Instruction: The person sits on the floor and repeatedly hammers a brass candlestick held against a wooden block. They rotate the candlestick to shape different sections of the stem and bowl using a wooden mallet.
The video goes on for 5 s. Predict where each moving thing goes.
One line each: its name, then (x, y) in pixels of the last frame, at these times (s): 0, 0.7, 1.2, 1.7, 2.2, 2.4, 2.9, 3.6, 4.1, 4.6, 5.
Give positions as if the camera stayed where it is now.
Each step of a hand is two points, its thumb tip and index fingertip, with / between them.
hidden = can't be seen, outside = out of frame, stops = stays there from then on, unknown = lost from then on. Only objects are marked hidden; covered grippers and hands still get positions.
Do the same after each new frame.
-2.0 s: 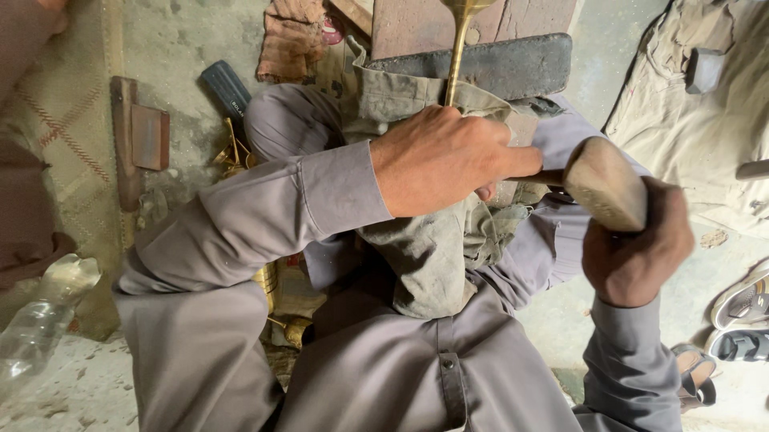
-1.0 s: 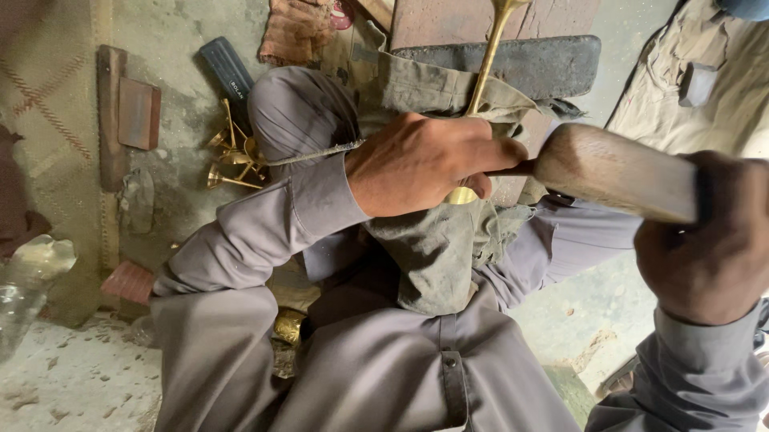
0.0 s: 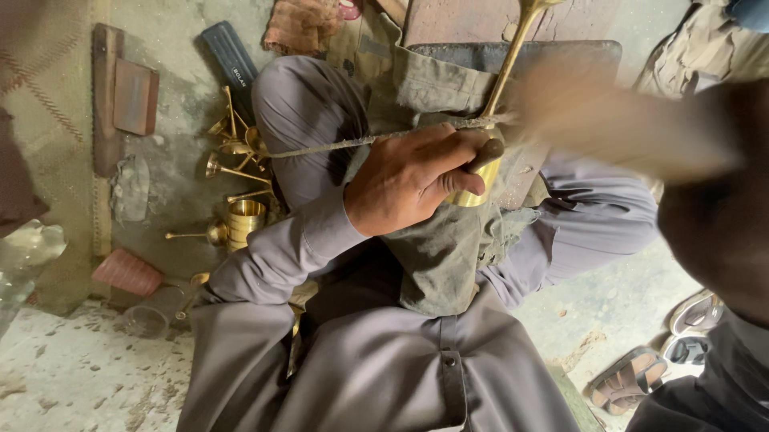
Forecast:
wooden mallet: (637, 126) (502, 72) (559, 75) (610, 78) (654, 81) (708, 87) (662, 107) (644, 125) (681, 146) (646, 171) (621, 161)
small metal chisel: (484, 156) (409, 161) (348, 178) (406, 151) (515, 109) (506, 113) (525, 110) (557, 116) (547, 133) (557, 147) (547, 157)
left hand: (481, 190)/(491, 146) (431, 173)/(417, 161) (375, 187)/(361, 174) (432, 166)/(413, 145) (516, 140)/(513, 92) (520, 138)/(512, 92) (529, 138)/(528, 88) (530, 143)/(553, 106) (512, 159)/(542, 120) (519, 165)/(548, 135) (513, 164)/(540, 148)
right hand: (684, 172)/(691, 146) (561, 95)/(584, 57) unknown

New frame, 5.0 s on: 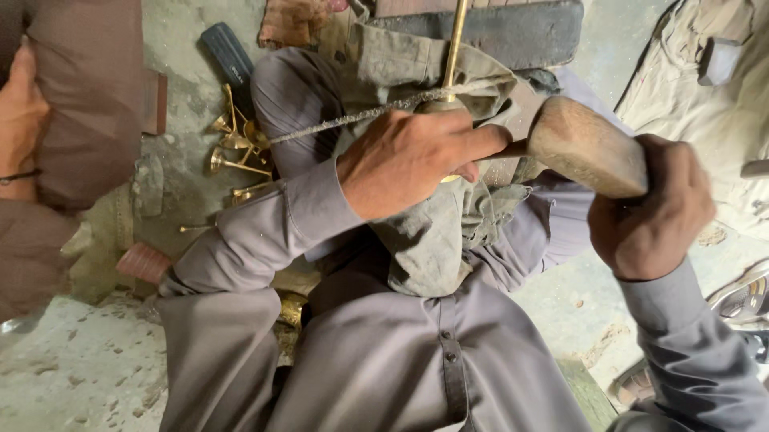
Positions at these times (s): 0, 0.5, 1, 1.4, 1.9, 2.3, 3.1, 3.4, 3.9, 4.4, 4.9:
wooden mallet: (595, 151) (626, 147) (580, 146) (590, 129) (497, 23) outside (430, 26) (452, 59) (492, 116) (638, 137) (687, 32)
small metal chisel: (507, 150) (489, 146) (376, 99) (419, 100) (415, 105) (400, 108) (398, 130) (403, 138) (385, 122) (365, 105) (461, 105)
left hand: (476, 159)/(497, 141) (477, 174)/(488, 138) (406, 126)/(389, 99) (437, 135)/(425, 72) (433, 126)/(418, 97) (424, 133)/(410, 116) (423, 144)/(405, 143) (426, 151)/(410, 147) (436, 172)/(417, 157) (398, 125)/(378, 112) (473, 130)/(450, 81)
right hand: (620, 174)/(653, 143) (684, 159)/(687, 129) (635, 165)/(637, 127) (657, 138)/(652, 108) outside outside (557, 7)/outside (556, 19)/(517, 5) (594, 95)/(548, 44) (709, 157)/(701, 86) (698, 95)/(722, 55)

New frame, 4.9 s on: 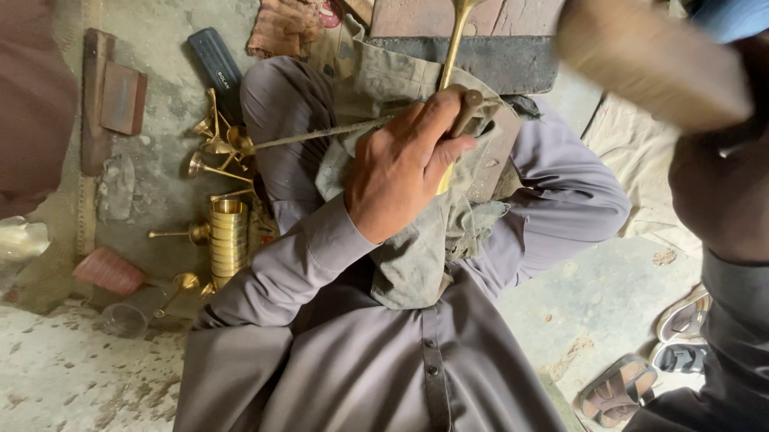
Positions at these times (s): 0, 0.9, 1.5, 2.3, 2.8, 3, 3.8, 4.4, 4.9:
wooden mallet: (658, 70) (623, 134) (675, 156) (686, 177) (700, 193) (678, 182) (607, 43) (518, 33) (496, 10)
small metal chisel: (464, 116) (518, 125) (528, 143) (520, 165) (496, 173) (486, 168) (429, 102) (411, 108) (400, 117)
left hand: (473, 141)/(456, 92) (483, 140)/(512, 109) (489, 155)/(512, 134) (485, 165)/(524, 145) (468, 166)/(507, 154) (463, 173)/(496, 154) (443, 139)/(432, 87) (432, 136)/(410, 111) (425, 139)/(404, 115)
right hand: (665, 125)/(688, 92) (637, 162)/(662, 127) (612, 180)/(645, 153) (612, 183)/(644, 152) (637, 189)/(673, 162) (660, 197)/(663, 161) (646, 139)/(658, 59) (621, 59)/outside (617, 56)/outside

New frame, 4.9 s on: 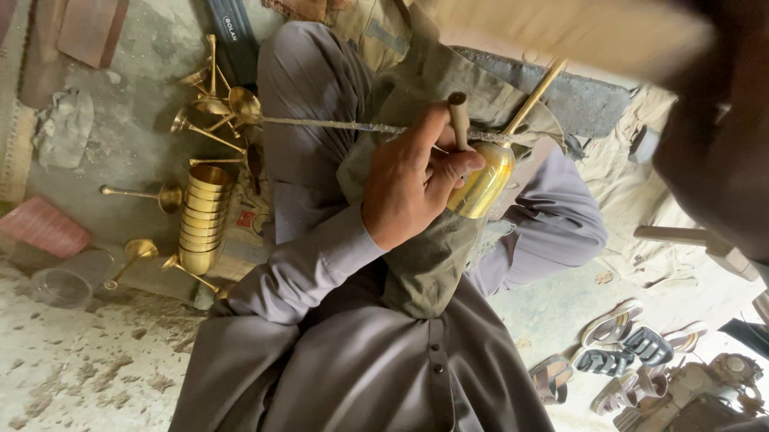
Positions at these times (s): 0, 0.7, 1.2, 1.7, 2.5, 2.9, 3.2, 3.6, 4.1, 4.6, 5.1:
wooden mallet: (589, 34) (584, 60) (566, 155) (631, 175) (571, 158) (607, 172) (668, 184) (638, 239) (694, 263) (634, 222) (735, 216)
small metal chisel: (460, 125) (451, 150) (454, 154) (457, 158) (487, 166) (504, 170) (514, 173) (547, 186) (557, 190) (549, 202) (537, 188)
left hand: (484, 155)/(464, 123) (475, 174)/(455, 144) (477, 181)/(456, 170) (481, 182)/(462, 151) (474, 197)/(464, 170) (491, 198)/(476, 180) (513, 196)/(511, 165) (526, 197)/(551, 172) (521, 198)/(559, 177) (524, 185)/(576, 176) (512, 201)/(569, 174)
right hand: (698, 116)/(733, 40) (699, 151)/(732, 84) (697, 222)/(723, 171) (708, 242)/(740, 199) (691, 224)/(720, 186) (695, 240)/(722, 207) (693, 252)/(718, 223) (681, 276)/(700, 253) (662, 257)/(715, 231) (665, 233)/(677, 225) (683, 235)/(698, 219)

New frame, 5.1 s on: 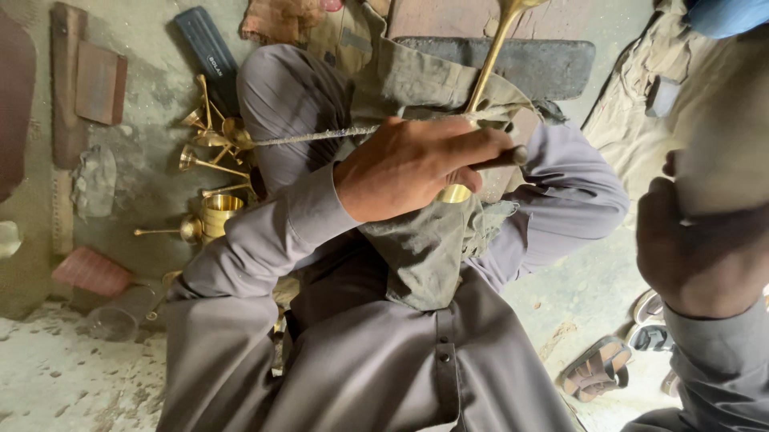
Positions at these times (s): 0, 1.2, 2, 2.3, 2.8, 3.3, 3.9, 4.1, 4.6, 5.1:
wooden mallet: (723, 156) (636, 370) (585, 388) (660, 315) (584, 240) (547, 228) (575, 131) (526, 68) (606, 136) (628, 243)
small metal chisel: (499, 160) (436, 102) (433, 74) (451, 85) (251, 57) (381, 117) (425, 122) (440, 124) (478, 129) (528, 192)
goblet-shaped brass candlestick: (472, 110) (450, 95) (433, 70) (450, 76) (431, 102) stops
left hand: (483, 178)/(518, 139) (438, 126)/(425, 101) (435, 93)/(435, 73) (453, 108)/(450, 81) (295, 81)/(281, 63) (412, 143)/(389, 101) (448, 154)/(421, 145) (438, 155)/(415, 137) (484, 160)/(481, 121) (489, 172)/(520, 174)
right hand: (672, 186)/(684, 166) (599, 351)/(637, 351) (606, 372)/(619, 369) (627, 304)/(664, 298) (544, 257)/(564, 250) (521, 231)/(538, 229) (673, 177)/(718, 114) (651, 138)/(697, 54) (665, 182)/(687, 129) (555, 248)/(591, 233)

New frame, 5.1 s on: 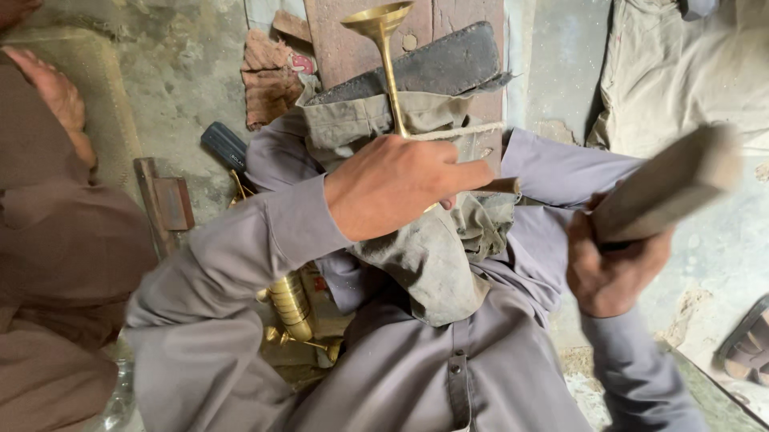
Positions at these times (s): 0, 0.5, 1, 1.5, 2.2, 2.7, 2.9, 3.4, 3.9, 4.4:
wooden mallet: (661, 192) (535, 248) (596, 215) (564, 205) (577, 206) (530, 221) (526, 221) (515, 310) (515, 310) hidden
small metal chisel: (496, 185) (479, 238) (458, 181) (460, 178) (466, 187) (406, 193) (335, 196) (355, 187) (362, 167) (370, 187)
goblet-shaped brass candlestick: (400, 126) (400, 126) (400, 126) (400, 126) (400, 126) (400, 126) (400, 126) (388, 137) (387, 118) (401, 131)
grey-green cloth pad: (430, 250) (430, 250) (430, 250) (430, 250) (430, 250) (430, 250) (430, 250) (409, 251) (417, 247) (417, 249)
left hand: (450, 180)/(480, 171) (447, 209)/(456, 210) (440, 198)/(464, 161) (442, 196)/(462, 166) (433, 193)/(470, 167) (408, 204)/(409, 187) (353, 198)/(348, 182) (387, 197)/(382, 167) (417, 181)/(365, 144) (420, 203)/(365, 156)
right hand: (582, 221)/(614, 193) (538, 246)/(562, 232) (582, 238)/(608, 221) (602, 236)/(609, 208) (588, 226)/(606, 204) (560, 242)/(570, 214) (517, 252)/(546, 224) (413, 323)/(450, 248) (393, 318)/(447, 247) (436, 269)/(465, 213)

